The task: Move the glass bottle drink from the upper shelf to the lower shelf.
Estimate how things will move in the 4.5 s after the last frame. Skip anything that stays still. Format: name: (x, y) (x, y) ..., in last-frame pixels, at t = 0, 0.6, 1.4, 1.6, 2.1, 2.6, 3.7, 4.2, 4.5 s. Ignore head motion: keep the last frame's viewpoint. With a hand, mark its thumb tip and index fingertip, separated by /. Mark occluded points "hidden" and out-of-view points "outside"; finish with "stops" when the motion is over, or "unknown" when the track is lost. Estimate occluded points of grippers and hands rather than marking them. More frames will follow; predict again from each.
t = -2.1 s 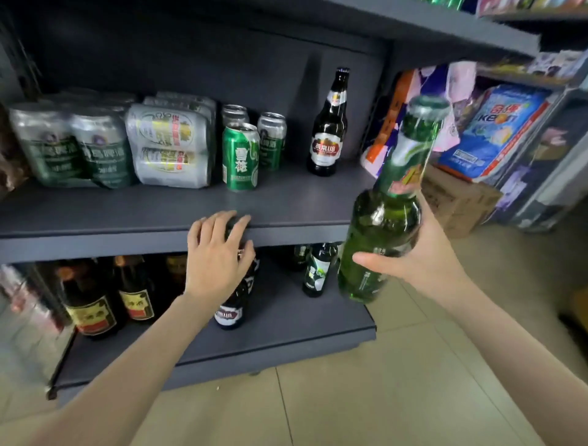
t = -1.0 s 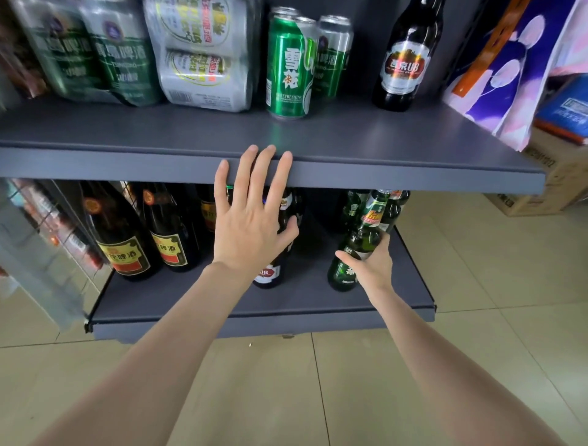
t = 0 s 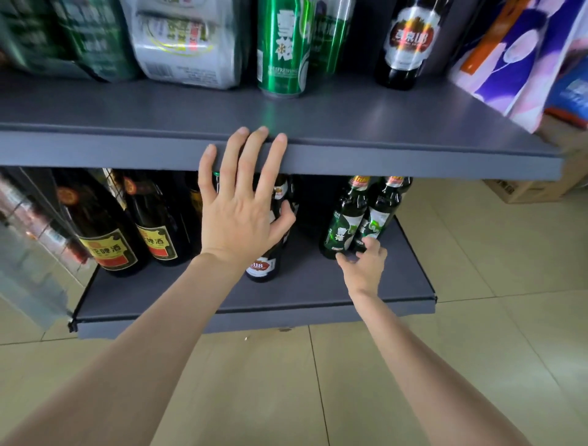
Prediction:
dark beer bottle with blue cap: (411, 32) (411, 32) (419, 17) outside (332, 260) (308, 234) hidden hidden hidden
left hand: (278, 193)/(269, 134) (273, 83)/(250, 66) (276, 85)/(244, 71) (265, 90)/(237, 81) (235, 192)/(216, 128) (238, 190)/(217, 128) unknown
right hand: (341, 253)/(362, 238) (411, 57)/(460, 23) (390, 26)/outside (456, 8)/outside (310, 292)/(334, 250) (287, 257)/(317, 230) unknown

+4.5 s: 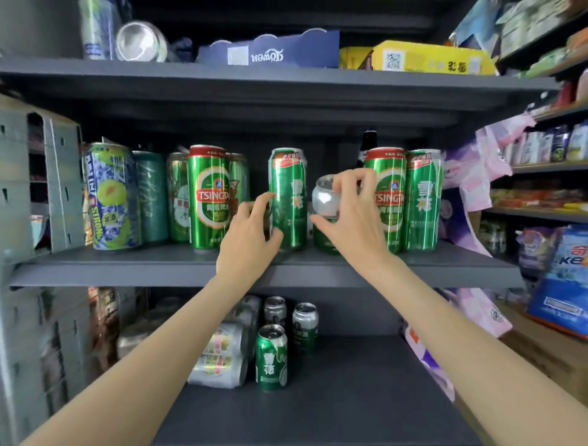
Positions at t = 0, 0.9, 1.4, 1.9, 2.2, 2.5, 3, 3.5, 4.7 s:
short silver and green beer can: (328, 213) (310, 371) (314, 368) stops
tall green Snow beer can: (424, 200) (424, 200) (424, 200) (424, 200) (424, 200) (424, 200) (421, 201) (399, 203) (330, 204)
tall green Tsingtao can with red top: (387, 198) (387, 198) (387, 198) (387, 198) (387, 198) (387, 198) (387, 198) (361, 201) (274, 194)
dark beer bottle with blue cap: (366, 152) (366, 152) (366, 152) (366, 152) (366, 152) (366, 152) (366, 152) (366, 152) (383, 185)
left hand: (277, 225)/(273, 191) (200, 382)/(209, 357) (133, 280)/(135, 254) (154, 207)/(118, 166) (224, 215)/(182, 178) (224, 219)/(186, 184) (280, 206)/(264, 177) (381, 214)/(346, 170) (293, 209)/(247, 170)
right hand: (311, 216)/(332, 191) (296, 364)/(313, 341) (249, 272)/(258, 255) (269, 215)/(301, 164) (275, 230)/(302, 198) (274, 229)/(304, 205) (406, 184)/(436, 162) (378, 228)/(402, 206) (362, 202)/(397, 169)

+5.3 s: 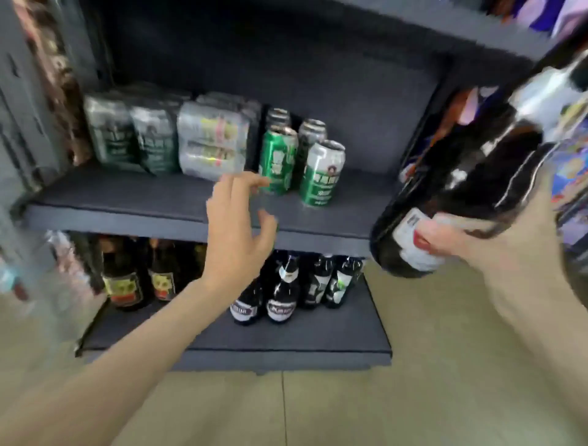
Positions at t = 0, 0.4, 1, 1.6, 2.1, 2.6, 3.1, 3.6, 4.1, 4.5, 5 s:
dark beer bottle with blue cap: (478, 179) (308, 322) (204, 305) (210, 297) (212, 289) (216, 293) stops
left hand: (262, 207)/(265, 182) (218, 312)/(207, 290) (151, 348)/(149, 313) (213, 328)/(192, 290) (215, 320)/(194, 284) (203, 321)/(199, 293) (268, 190)/(276, 158) outside outside outside outside
right hand: (414, 227)/(462, 155) (285, 348)/(314, 307) (183, 328)/(216, 292) (238, 326)/(262, 315) (240, 316)/(259, 311) (250, 316)/(266, 306) (363, 220)/(380, 198) outside outside outside outside

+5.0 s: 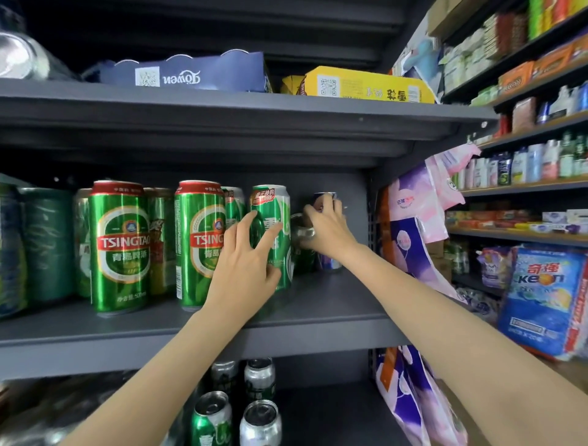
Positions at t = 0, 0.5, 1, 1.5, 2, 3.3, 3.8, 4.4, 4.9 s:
short silver and green beer can: (302, 241) (338, 235) outside (307, 438) (306, 420) (306, 420) (306, 420) (306, 420) hidden
tall blue can with green plum picture: (9, 250) (9, 250) (9, 250) (9, 250) (9, 250) outside outside (205, 243) (157, 206)
left hand: (265, 269)/(273, 227) (266, 261)/(272, 227) outside/(213, 437) outside (159, 301)/(165, 262) (25, 263)/outside (52, 267)/(7, 231) (236, 276)/(200, 241) (150, 225)/(150, 192)
right hand: (300, 237)/(308, 218) (329, 225)/(365, 208) outside/(330, 441) (306, 430)/(305, 407) (263, 279)/(261, 243) (189, 211)/(208, 164) (232, 215)/(257, 173) (278, 281)/(288, 242) (178, 102)/(203, 115)

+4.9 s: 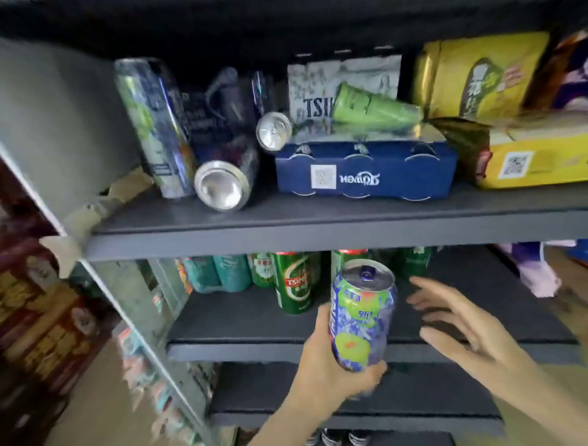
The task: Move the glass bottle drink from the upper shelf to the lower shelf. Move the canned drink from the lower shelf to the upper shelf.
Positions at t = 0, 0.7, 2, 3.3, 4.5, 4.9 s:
tall blue can with green plum picture: (361, 317) hidden outside hidden hidden hidden
short silver and green beer can: hidden outside outside outside outside (404, 391)

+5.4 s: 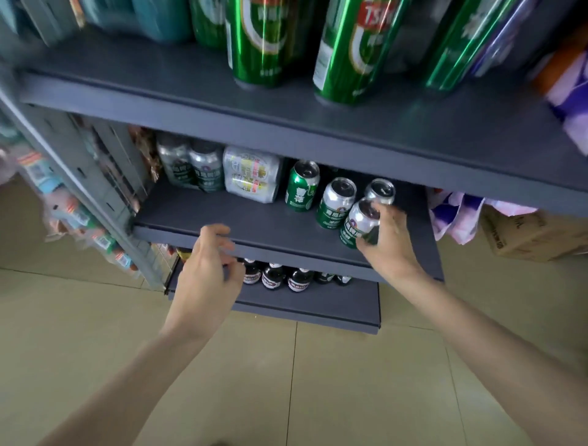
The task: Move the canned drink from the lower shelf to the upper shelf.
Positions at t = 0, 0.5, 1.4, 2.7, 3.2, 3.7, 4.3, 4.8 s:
tall blue and purple can: (503, 39) (503, 39) (503, 39) outside hidden hidden hidden hidden
left hand: (232, 259)/(231, 232) (263, 73)/(238, 4) (445, 102)/(435, 68) unknown
right hand: (358, 238)/(366, 205) (381, 66)/(419, 22) (509, 99)/(553, 81) outside unknown

